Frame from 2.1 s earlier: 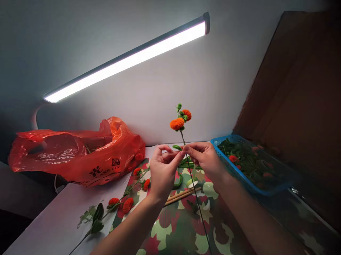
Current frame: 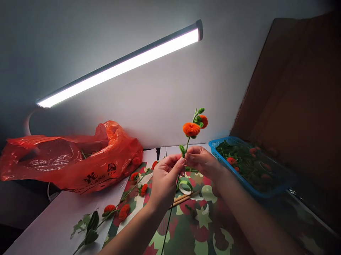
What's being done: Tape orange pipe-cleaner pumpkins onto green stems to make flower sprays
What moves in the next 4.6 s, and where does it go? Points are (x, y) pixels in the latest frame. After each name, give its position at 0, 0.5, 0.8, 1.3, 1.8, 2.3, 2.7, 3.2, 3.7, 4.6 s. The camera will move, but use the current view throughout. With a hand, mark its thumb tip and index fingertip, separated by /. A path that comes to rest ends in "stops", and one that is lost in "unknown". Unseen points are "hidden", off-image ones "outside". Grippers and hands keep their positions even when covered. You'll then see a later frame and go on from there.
green wire stem with two orange pipe-cleaner pumpkins: (188, 145) (191, 145) (187, 143) (185, 142) (187, 145) (185, 144) (180, 144) (185, 147) (185, 143) (185, 144)
small green pipe-cleaner leaf: (182, 149) (190, 150) (188, 149) (181, 146) (183, 148) (189, 150) (183, 151) (186, 154) (179, 146) (178, 147)
roll of light green floral tape: (185, 187) (192, 185) (191, 187) (187, 190) (191, 184) (189, 191) (190, 188) (191, 185) (189, 190) (187, 187)
left hand: (185, 160)/(186, 159) (189, 160)/(189, 169) (186, 159)/(187, 167) (184, 159)/(184, 159) (184, 161)/(187, 161) (182, 159)/(183, 160) (176, 157)/(177, 163) (179, 159)/(176, 168) (182, 157)/(182, 161) (179, 156)/(175, 162)
right hand: (185, 155)/(185, 160) (189, 157)/(184, 158) (185, 155)/(180, 156) (181, 154)/(178, 153) (183, 156)/(176, 155) (181, 157)/(185, 158) (179, 159)/(178, 158) (180, 161)/(178, 157) (180, 153)/(178, 155) (178, 155)/(175, 158)

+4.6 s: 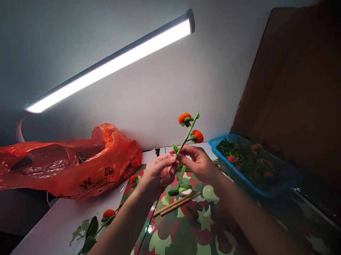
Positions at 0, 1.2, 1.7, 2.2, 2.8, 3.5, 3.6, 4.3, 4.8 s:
small green pipe-cleaner leaf: (175, 149) (183, 149) (183, 146) (185, 146) (186, 146) (178, 143) (179, 143) (178, 143) (193, 149)
left hand: (177, 158)/(173, 164) (180, 161)/(178, 170) (180, 162)/(179, 165) (179, 160)/(178, 167) (183, 158)/(184, 165) (184, 162)/(186, 168) (184, 162)/(185, 169) (187, 162)/(186, 164) (185, 166)/(194, 173)
right hand: (176, 157)/(173, 160) (179, 158)/(177, 160) (177, 153)/(178, 156) (179, 157)/(179, 157) (181, 154)/(181, 157) (182, 152)/(177, 155) (183, 152)/(178, 155) (180, 149)/(182, 152) (188, 156)/(189, 159)

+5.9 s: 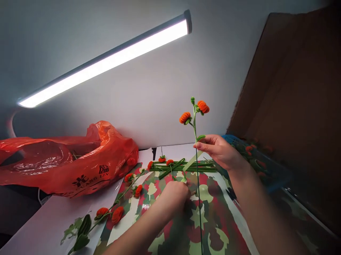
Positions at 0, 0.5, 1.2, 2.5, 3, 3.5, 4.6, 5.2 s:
green wire stem with two orange pipe-cleaner pumpkins: (196, 135) (182, 141) (179, 141) (181, 145) (183, 143) (183, 142) (178, 143) (178, 144)
small green pipe-cleaner leaf: (201, 137) (187, 144) (179, 143) (176, 145) (178, 144) (178, 143) (173, 144) (173, 145)
small green pipe-cleaner leaf: hidden hidden hidden hidden hidden (170, 150) (169, 157) (168, 158)
roll of light green floral tape: (180, 185) (183, 181) (184, 181) (188, 176) (188, 177) (186, 178) stops
left hand: (181, 205)/(184, 207) (189, 167)/(188, 173) (181, 163)/(181, 168) (183, 211)/(191, 204) (183, 212)/(192, 215) (172, 154)/(171, 150) (175, 154)/(176, 155) (172, 155)/(170, 152)
right hand: (194, 146)/(194, 148) (182, 153)/(182, 154) (179, 153)/(178, 154) (179, 154)/(180, 158) (181, 152)/(180, 154) (180, 152)/(181, 157) (173, 153)/(173, 154) (173, 153)/(173, 156)

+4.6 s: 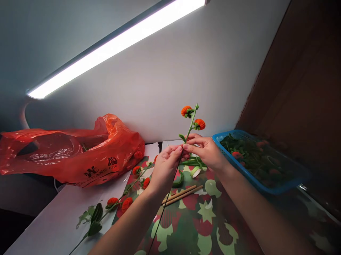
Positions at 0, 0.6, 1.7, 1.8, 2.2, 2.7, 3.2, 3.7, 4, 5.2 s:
green wire stem with two orange pipe-cleaner pumpkins: (188, 136) (187, 137) (175, 140) (173, 139) (177, 138) (179, 136) (183, 134) (180, 136) (180, 134) (175, 135)
small green pipe-cleaner leaf: (182, 137) (182, 138) (172, 146) (170, 146) (173, 143) (176, 140) (178, 137) (175, 138) (176, 136) (169, 139)
small green pipe-cleaner leaf: (178, 150) (176, 151) hidden hidden (165, 157) (174, 147) (179, 141) (186, 140) (185, 141) (183, 145)
left hand: (184, 148)/(185, 149) (181, 149)/(178, 145) (179, 146)/(180, 147) (177, 145)/(178, 147) (168, 147)/(175, 142) (175, 144)/(170, 143) (181, 147)/(175, 143) (183, 151)/(180, 145) (183, 151)/(177, 143) (179, 145)/(179, 143)
right hand: (183, 146)/(182, 148) (182, 146)/(182, 150) (180, 155)/(181, 162) (180, 155)/(179, 162) (180, 150)/(178, 154) (183, 147)/(180, 150) (185, 144)/(183, 147) (181, 146)/(178, 145) (183, 144)/(178, 143) (184, 150)/(180, 143)

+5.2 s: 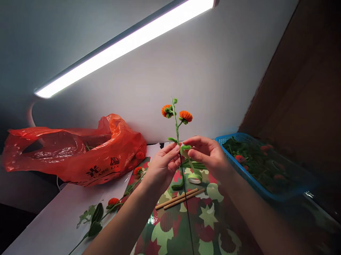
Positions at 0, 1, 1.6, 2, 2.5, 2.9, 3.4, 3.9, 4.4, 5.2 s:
green wire stem with two orange pipe-cleaner pumpkins: (178, 137) (186, 140) (182, 137) (183, 137) (184, 138) (184, 138) (188, 139) (189, 139) (185, 135) (185, 134)
small green pipe-cleaner leaf: (173, 140) (180, 144) (175, 141) (175, 141) (179, 142) (179, 143) (181, 143) (181, 144) (179, 140) (179, 139)
small green pipe-cleaner leaf: (186, 147) (191, 147) (188, 142) (187, 143) (188, 143) (188, 145) (191, 145) (190, 146) (186, 141) (187, 140)
roll of light green floral tape: (194, 178) (192, 150) (186, 156) hidden hidden hidden (183, 181) (180, 181) (182, 181) (188, 177)
left hand: (182, 147)/(183, 144) (187, 152)/(187, 151) (184, 150)/(181, 148) (183, 150)/(176, 137) (184, 151)/(175, 143) (184, 152)/(176, 145) (186, 152)/(174, 152) (187, 153)/(172, 153) (185, 148)/(175, 151) (184, 152)/(186, 156)
right hand: (187, 153)/(183, 145) (192, 148)/(191, 146) (189, 148)/(191, 143) (184, 152)/(178, 149) (189, 150)/(187, 153) (190, 148)/(189, 153) (189, 150)/(185, 158) (187, 153)/(183, 156) (185, 148)/(181, 153) (185, 148)/(182, 152)

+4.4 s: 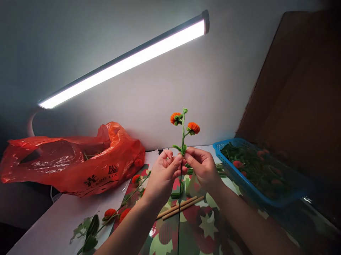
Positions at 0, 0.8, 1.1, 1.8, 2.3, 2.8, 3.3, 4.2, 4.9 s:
green wire stem with two orange pipe-cleaner pumpkins: (183, 142) (183, 141) (185, 143) (184, 141) (186, 144) (190, 141) (188, 141) (189, 141) (185, 140)
small green pipe-cleaner leaf: (177, 148) (178, 147) (184, 149) (187, 148) (189, 150) (193, 146) (182, 143) (193, 142) (184, 143)
small green pipe-cleaner leaf: (184, 149) (185, 148) (187, 150) (183, 148) (182, 147) (186, 143) (188, 148) (189, 145) (187, 141)
roll of light green floral tape: (181, 188) (186, 185) (190, 189) (190, 181) (194, 196) (186, 188) (186, 187) (186, 186) (186, 191)
left hand: (183, 156)/(174, 158) (182, 159)/(184, 163) (181, 157)/(180, 166) (185, 158)/(184, 161) (181, 158)/(180, 165) (186, 162)/(185, 162) (185, 160)/(188, 168) (191, 164)/(190, 165) (189, 162)/(191, 168)
right hand: (183, 155)/(180, 161) (184, 155)/(180, 159) (183, 157)/(179, 155) (184, 153)/(182, 158) (182, 158)/(176, 157) (186, 151)/(186, 156) (187, 153)/(183, 158) (188, 150)/(188, 152) (186, 150)/(182, 153)

